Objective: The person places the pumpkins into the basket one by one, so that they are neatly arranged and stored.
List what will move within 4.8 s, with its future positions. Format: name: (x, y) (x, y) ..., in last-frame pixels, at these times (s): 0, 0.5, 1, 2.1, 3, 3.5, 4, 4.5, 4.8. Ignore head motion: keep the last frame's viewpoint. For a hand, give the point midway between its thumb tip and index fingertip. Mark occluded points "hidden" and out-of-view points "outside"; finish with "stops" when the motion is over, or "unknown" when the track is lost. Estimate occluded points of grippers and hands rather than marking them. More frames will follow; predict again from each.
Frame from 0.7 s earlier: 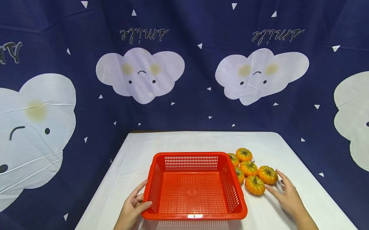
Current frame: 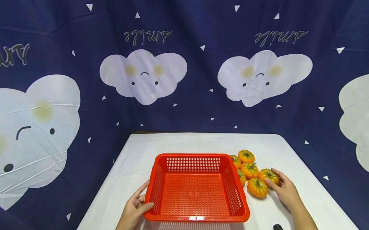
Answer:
small orange pumpkin: (269, 178) (257, 163) (206, 142) (169, 175) (171, 179) stops
right hand: (269, 174) (258, 160) (208, 141) (167, 174) (173, 173) (241, 142) (266, 181) (257, 184) (255, 186)

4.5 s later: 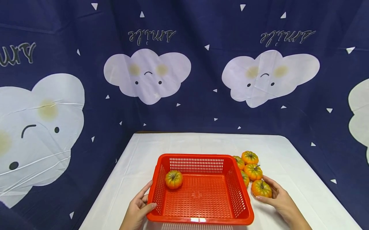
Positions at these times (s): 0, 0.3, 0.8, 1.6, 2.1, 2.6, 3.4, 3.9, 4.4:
small orange pumpkin: (262, 190) (260, 191) (259, 191) (247, 161) (226, 147) (210, 148) (192, 161) (189, 169) (188, 176)
right hand: (261, 186) (259, 188) (260, 189) (249, 160) (228, 145) (211, 146) (193, 159) (189, 168) (187, 176)

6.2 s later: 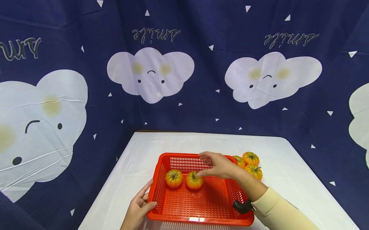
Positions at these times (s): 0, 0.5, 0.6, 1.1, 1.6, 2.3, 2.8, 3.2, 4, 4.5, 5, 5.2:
small orange pumpkin: (250, 159) (250, 159) (250, 159) (250, 159) (250, 159) (248, 158) (247, 158) (248, 157) (251, 144) (234, 141) (221, 151) (218, 159)
right hand: (199, 165) (258, 142) (266, 146) (265, 158) (257, 158) (251, 156) (250, 155) (251, 155) (256, 141) (239, 140) (226, 150) (222, 157)

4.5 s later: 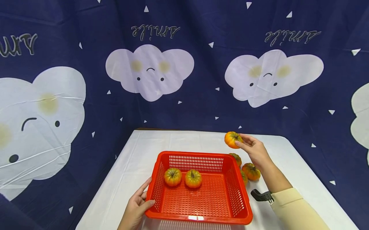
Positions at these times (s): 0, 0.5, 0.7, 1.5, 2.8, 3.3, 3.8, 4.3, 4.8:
small orange pumpkin: (234, 140) (221, 150) (217, 158) (209, 174) (210, 176) (210, 179) (214, 177) stops
right hand: (238, 138) (225, 148) (221, 156) (211, 172) (211, 174) (210, 178) (211, 172) (239, 150) (259, 161)

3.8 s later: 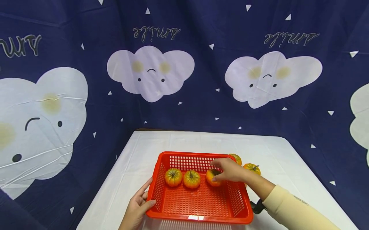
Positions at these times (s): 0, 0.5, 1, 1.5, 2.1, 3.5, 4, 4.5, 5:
small orange pumpkin: (251, 170) (251, 170) (251, 170) (252, 172) (252, 172) (228, 152) (205, 153) (185, 167) (178, 181)
right hand: (211, 172) (239, 150) (259, 161) (252, 169) (250, 169) (227, 152) (204, 153) (183, 166) (176, 181)

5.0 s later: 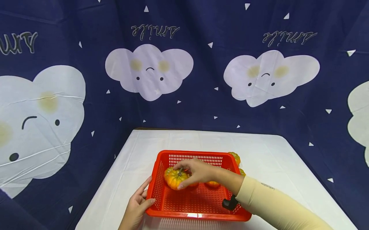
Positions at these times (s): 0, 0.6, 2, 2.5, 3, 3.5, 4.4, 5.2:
small orange pumpkin: (178, 179) (177, 190) (181, 198) stops
small orange pumpkin: (234, 158) (234, 158) (234, 158) (234, 158) (234, 158) (235, 158) (245, 145) (221, 148)
right hand: (176, 180) (174, 190) (189, 173) (238, 140) (237, 157) (233, 158) (243, 144) (220, 147)

